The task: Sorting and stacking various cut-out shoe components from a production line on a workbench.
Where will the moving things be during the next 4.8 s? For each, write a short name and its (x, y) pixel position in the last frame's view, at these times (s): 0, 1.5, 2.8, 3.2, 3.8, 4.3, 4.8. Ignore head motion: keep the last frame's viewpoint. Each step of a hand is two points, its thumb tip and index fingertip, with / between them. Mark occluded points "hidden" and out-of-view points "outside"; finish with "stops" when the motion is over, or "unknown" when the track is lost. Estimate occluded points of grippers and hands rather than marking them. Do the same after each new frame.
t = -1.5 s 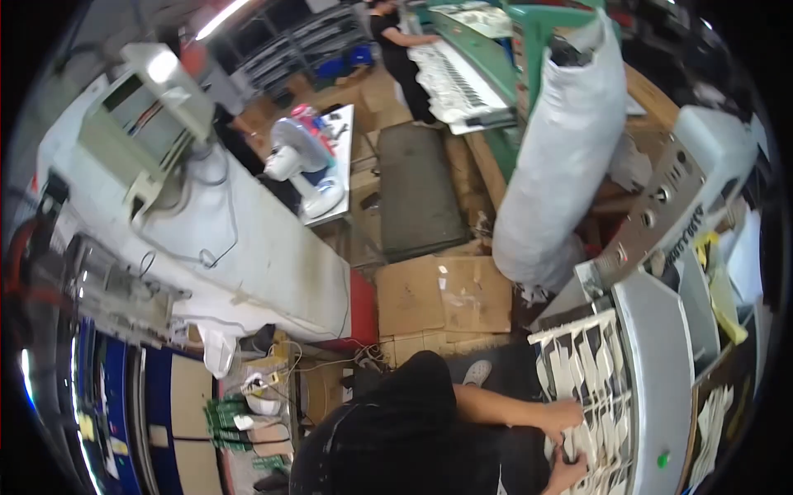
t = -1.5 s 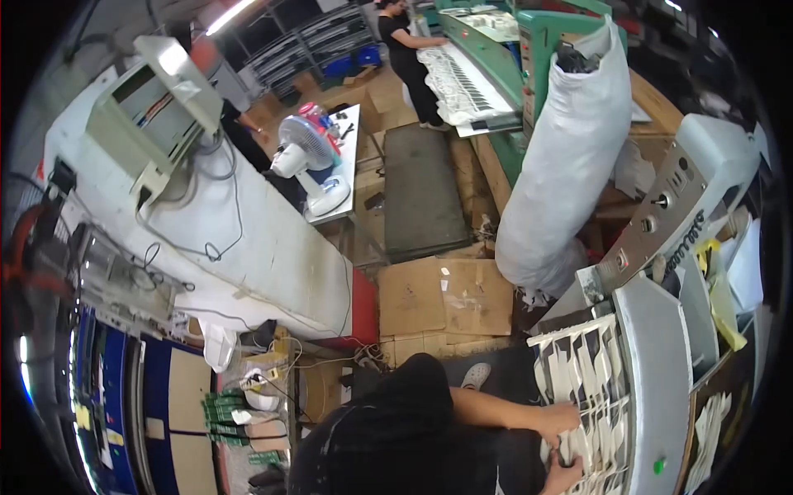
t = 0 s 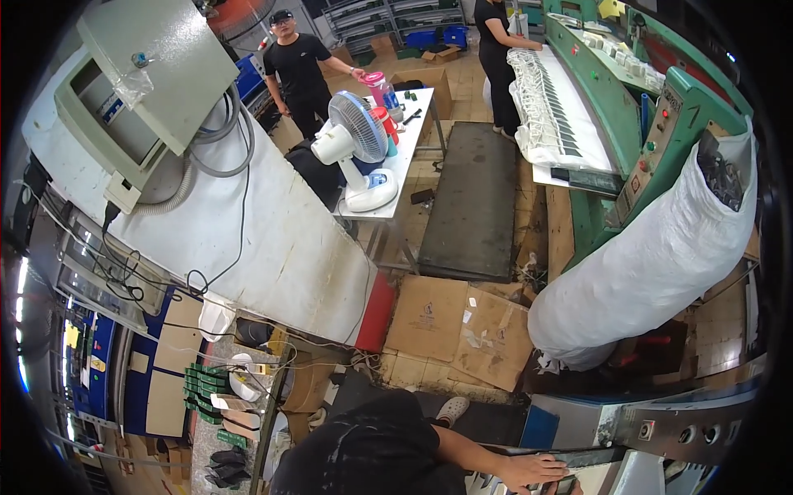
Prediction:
green metal cutting die: hidden (565, 487) (553, 482) (568, 482) hidden hidden outside
cream sheet with cut-out holes: (576, 480) outside (513, 490) outside stops
right hand: (563, 479)/(566, 484) (558, 487)/(581, 481) (562, 483)/(576, 479) (564, 481)/(569, 480) (566, 478)/(571, 480) (536, 494)/outside outside

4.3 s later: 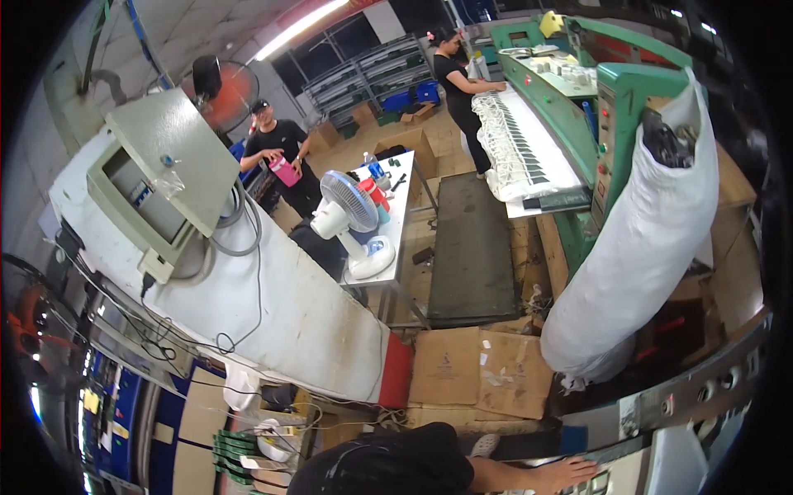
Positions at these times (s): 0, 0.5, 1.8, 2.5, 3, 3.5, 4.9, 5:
cream cut-out strips: hidden hidden hidden outside (614, 452) (592, 479) (605, 482) (605, 482)
left hand: outside/(595, 476) outside/(592, 472) outside/(584, 482) outside (635, 419)/(634, 430) (638, 476)/(639, 472) outside outside

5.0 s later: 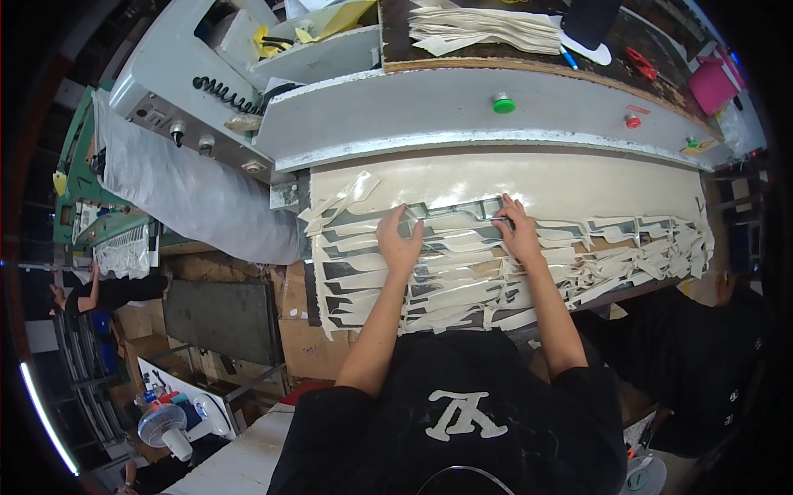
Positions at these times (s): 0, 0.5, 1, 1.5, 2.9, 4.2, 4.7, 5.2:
green metal cutting die: (454, 212) (453, 219) (460, 210) (481, 218) (454, 214) hidden hidden (465, 202)
cream sheet with cut-out holes: (496, 247) (496, 247) (496, 247) (496, 247) (496, 247) (506, 247) (514, 240) (498, 236)
left hand: (421, 223)/(404, 204) (416, 226)/(399, 211) (432, 222)/(415, 200) (448, 225)/(430, 204) (417, 229)/(401, 210) (438, 313)/(427, 293) (436, 304)/(423, 285) (453, 246)/(438, 229)
right hand: (497, 221)/(500, 216) (495, 224)/(496, 215) (503, 212)/(506, 205) (519, 219)/(523, 209) (497, 228)/(497, 222) (478, 308)/(488, 290) (473, 305)/(487, 284) (508, 260)/(516, 253)

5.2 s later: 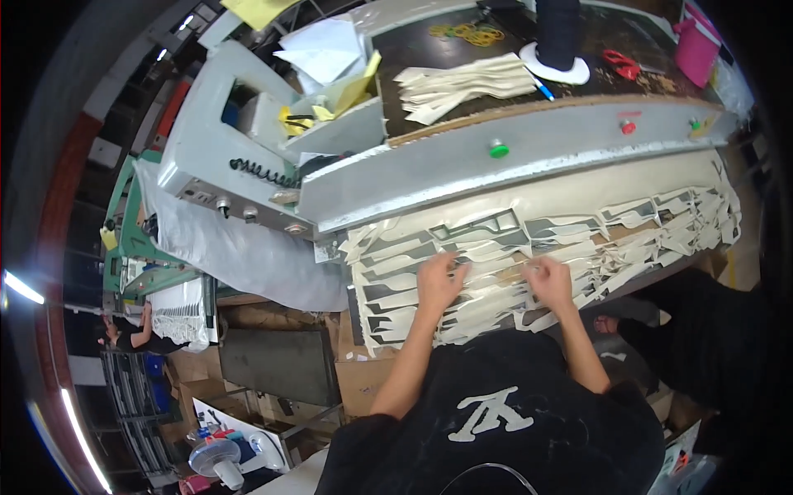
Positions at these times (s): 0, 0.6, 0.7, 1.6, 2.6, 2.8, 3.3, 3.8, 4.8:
green metal cutting die: (475, 228) (482, 233) (455, 213) (394, 268) (320, 307) (299, 306) (320, 282) (363, 297) (437, 231)
left hand: (471, 268)/(456, 256) (498, 239)/(485, 217) (473, 220)/(449, 198) (388, 250)/(357, 252) (317, 304)/(323, 302) (295, 303)/(302, 302) (323, 284)/(324, 279) (365, 306)/(368, 296) (396, 225)/(402, 226)
right hand: (522, 271)/(530, 263) (516, 233)/(518, 224) (501, 243)/(506, 220) (469, 226)/(472, 207) unknown

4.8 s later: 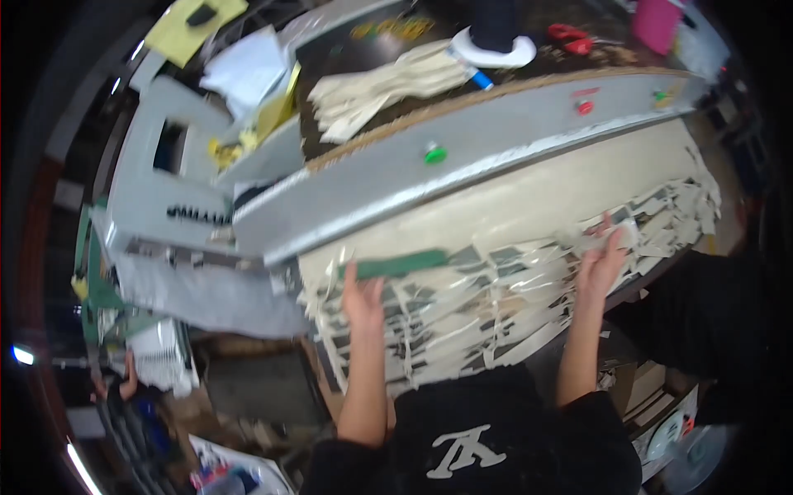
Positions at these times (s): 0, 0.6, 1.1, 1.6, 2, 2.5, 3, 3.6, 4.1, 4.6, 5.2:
green metal cutting die: (394, 265) (417, 253) (412, 257) (419, 261) (419, 261) (419, 261) (425, 262) hidden hidden hidden hidden
cream cut-out strips: (605, 235) (483, 237) (480, 240) (479, 248) (493, 244) (489, 244) (484, 246) hidden hidden hidden hidden
left hand: (348, 265)/(357, 263) (387, 254)/(376, 268) (397, 273)/(372, 256) (395, 278)/(372, 261) (394, 279)/(373, 261) (391, 279)/(372, 261) (395, 277)/(376, 259) (380, 354)/(352, 351) (366, 402)/(349, 398) (451, 475)/(450, 475) outside
right hand: (612, 236)/(608, 223) (478, 248)/(452, 226) (470, 250)/(452, 229) (470, 252)/(458, 233) (472, 252)/(459, 233) (473, 252)/(459, 235) (479, 249)/(465, 230) (412, 256)/(418, 258) (356, 350)/(366, 344) (381, 446)/(388, 432) (439, 452)/(427, 452)

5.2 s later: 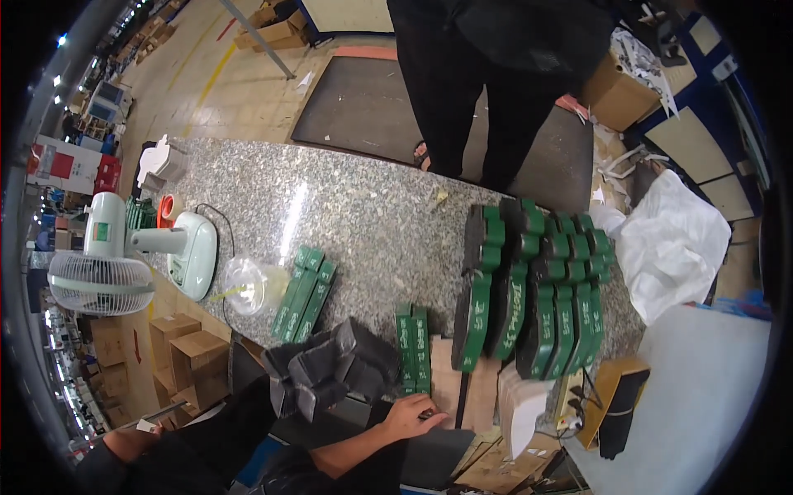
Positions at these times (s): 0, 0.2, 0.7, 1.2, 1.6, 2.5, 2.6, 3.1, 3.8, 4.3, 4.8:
left hand: (447, 417)/(434, 415) (449, 404)/(440, 402) (450, 393)/(440, 392) outside/(489, 489) outside outside outside outside outside outside outside
right hand: outside (474, 489)/(486, 483) (512, 449)/(520, 439) (534, 475)/(544, 459) outside outside outside outside outside outside outside

